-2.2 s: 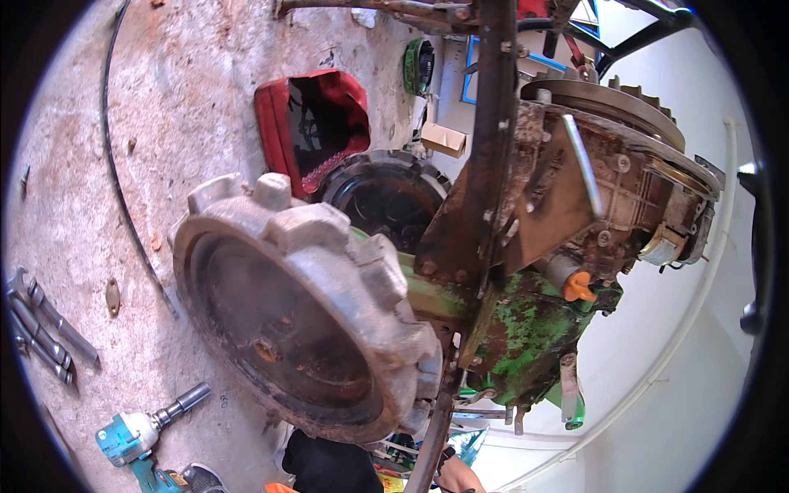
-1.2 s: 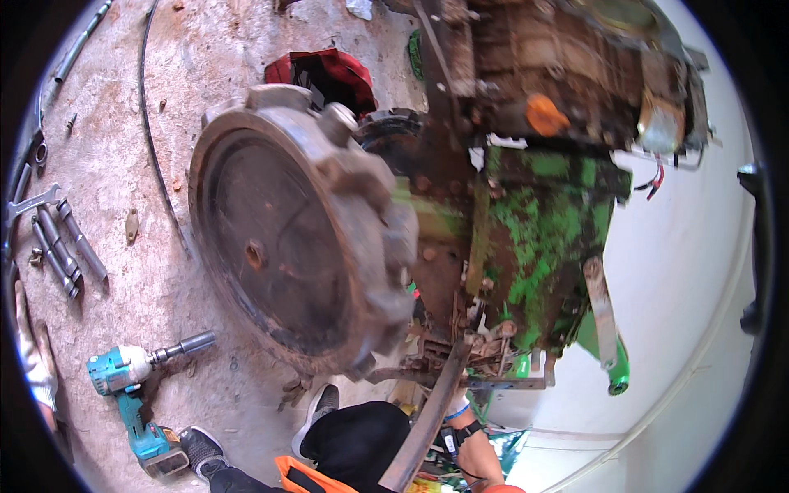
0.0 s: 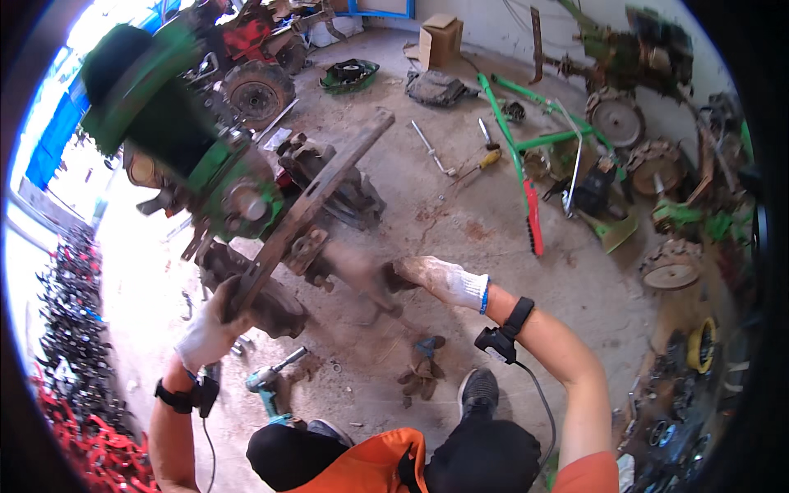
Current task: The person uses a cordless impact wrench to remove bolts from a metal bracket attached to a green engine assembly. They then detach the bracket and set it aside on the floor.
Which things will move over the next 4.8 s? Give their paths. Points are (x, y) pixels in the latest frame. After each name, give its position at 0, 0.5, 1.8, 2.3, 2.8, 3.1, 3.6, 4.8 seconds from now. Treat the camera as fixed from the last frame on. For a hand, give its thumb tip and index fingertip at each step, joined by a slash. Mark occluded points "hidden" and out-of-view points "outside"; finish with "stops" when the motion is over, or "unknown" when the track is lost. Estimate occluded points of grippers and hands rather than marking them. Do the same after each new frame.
left hand: (249, 317)/(240, 281) (235, 320)/(222, 320) (206, 387)/(201, 378) (206, 393)/(205, 386) (205, 393)/(206, 387) (204, 392)/(205, 387) (200, 383)/(204, 379) (211, 382)/(211, 376)
right hand: (407, 285)/(387, 268) (375, 259)/(360, 262) (290, 241)/(276, 227) (289, 242)/(273, 232) (287, 248)/(273, 235) (289, 253)/(275, 250) (300, 250)/(281, 244) (299, 263)/(278, 246)

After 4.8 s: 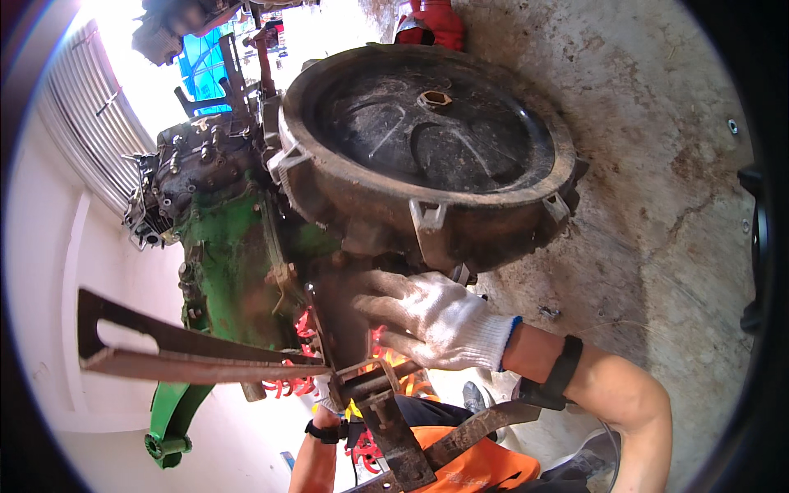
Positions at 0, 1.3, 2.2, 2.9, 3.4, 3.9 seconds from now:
teal cordless impact wrench: hidden (450, 313) (450, 313) (449, 309) (409, 358) (360, 362)
left hand: (345, 385)/(354, 368) (378, 342)/(350, 305) (460, 326)/(462, 317) (477, 316)/(476, 305) (459, 357)/(456, 339) (430, 360)/(434, 335)
right hand: (384, 333)/(363, 295) (468, 369)/(486, 324) (521, 465)/(508, 414) (533, 429)/(565, 367) (565, 391)/(583, 344) (643, 291)/(634, 227)

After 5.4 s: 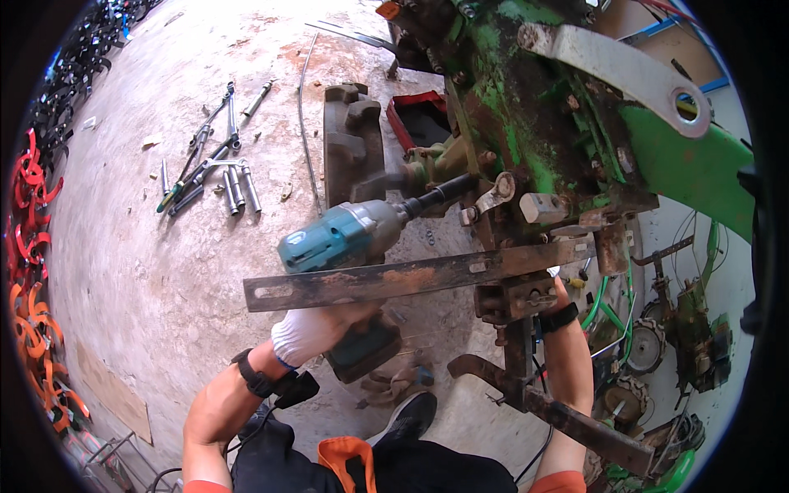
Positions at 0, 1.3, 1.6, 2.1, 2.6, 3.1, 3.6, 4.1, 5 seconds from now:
teal cordless impact wrench: (345, 250) (294, 319) (276, 261) (276, 261) (276, 261) (276, 261) (276, 261) (276, 261) hidden
green tiller engine assembly: (530, 86) (530, 86) (528, 73) (514, 58) (520, 118) (519, 128) (527, 139) (527, 144) (530, 147)
left hand: (374, 305)/(376, 298) (325, 329)/(313, 319) (307, 303)/(297, 288) (332, 287)/(342, 280) (371, 308)/(352, 316) (379, 321)/(345, 340) (398, 317)/(359, 338) (413, 312)/(374, 330) (386, 167)/(347, 186)

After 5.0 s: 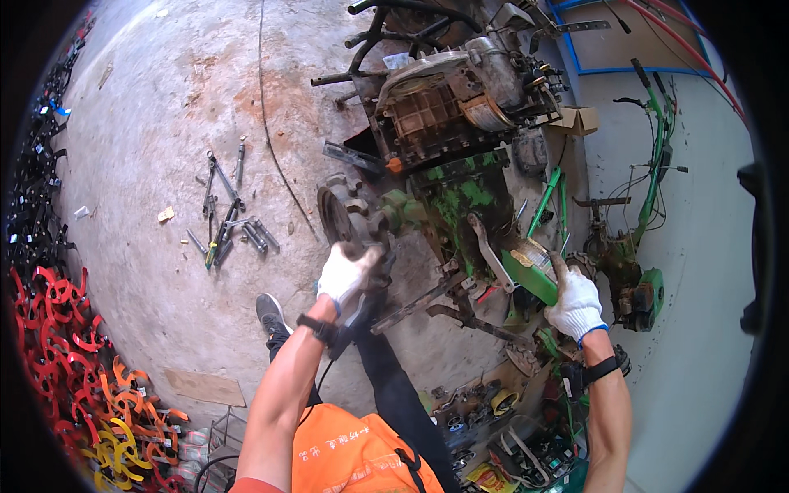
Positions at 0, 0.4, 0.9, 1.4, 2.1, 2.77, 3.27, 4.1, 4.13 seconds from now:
left hand: (379, 252)/(355, 248) (382, 235)/(355, 227) (382, 241)/(361, 231) stops

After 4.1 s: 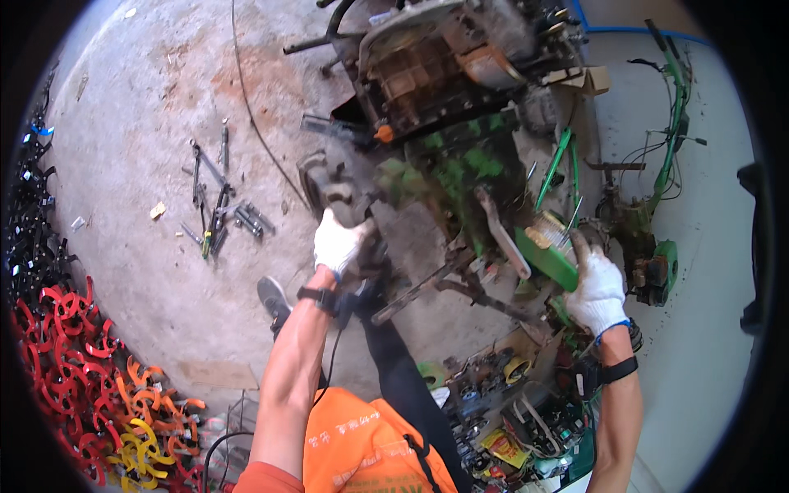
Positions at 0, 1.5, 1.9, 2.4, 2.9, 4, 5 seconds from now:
lugged tiller wheel: (340, 207) (336, 209) (337, 210) (337, 210) (337, 214) (322, 214) (312, 230)
green tiller engine assembly: (472, 160) (474, 161) (474, 161) (476, 163) (478, 163) (480, 162) (497, 165)
left hand: (372, 220)/(347, 209) (368, 224)/(344, 211) (368, 223)/(344, 212) (372, 223)/(349, 213) (367, 226)/(340, 214) (357, 236)/(335, 224) (297, 261)/(290, 247)
right hand: (573, 289)/(575, 233) (574, 288)/(578, 232) (575, 289)/(579, 232) (576, 291)/(582, 232) (577, 289)/(581, 232) (579, 288)/(583, 231) (591, 285)/(595, 231)

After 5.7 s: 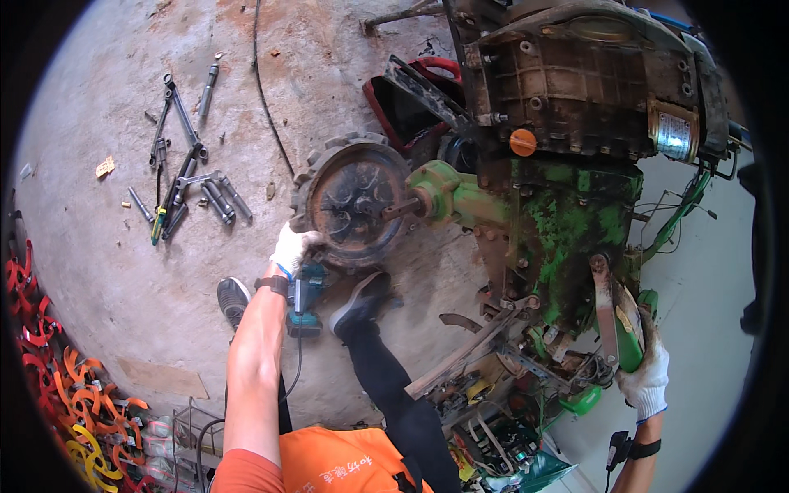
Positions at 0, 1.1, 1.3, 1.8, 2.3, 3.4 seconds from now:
green tiller engine assembly: (570, 203) (563, 214) (558, 209) (535, 226) (530, 227) (499, 210)
left hand: (323, 236)/(325, 222) (410, 335)/(419, 329) (430, 365)/(429, 347) (396, 357)/(409, 342) (389, 357)/(404, 338) (374, 352)/(358, 338)
right hand: (625, 363)/(644, 311) (604, 386)/(635, 332) (600, 394)/(636, 337) (572, 415)/(613, 363) (558, 424)/(603, 374) (589, 449)/(613, 417)

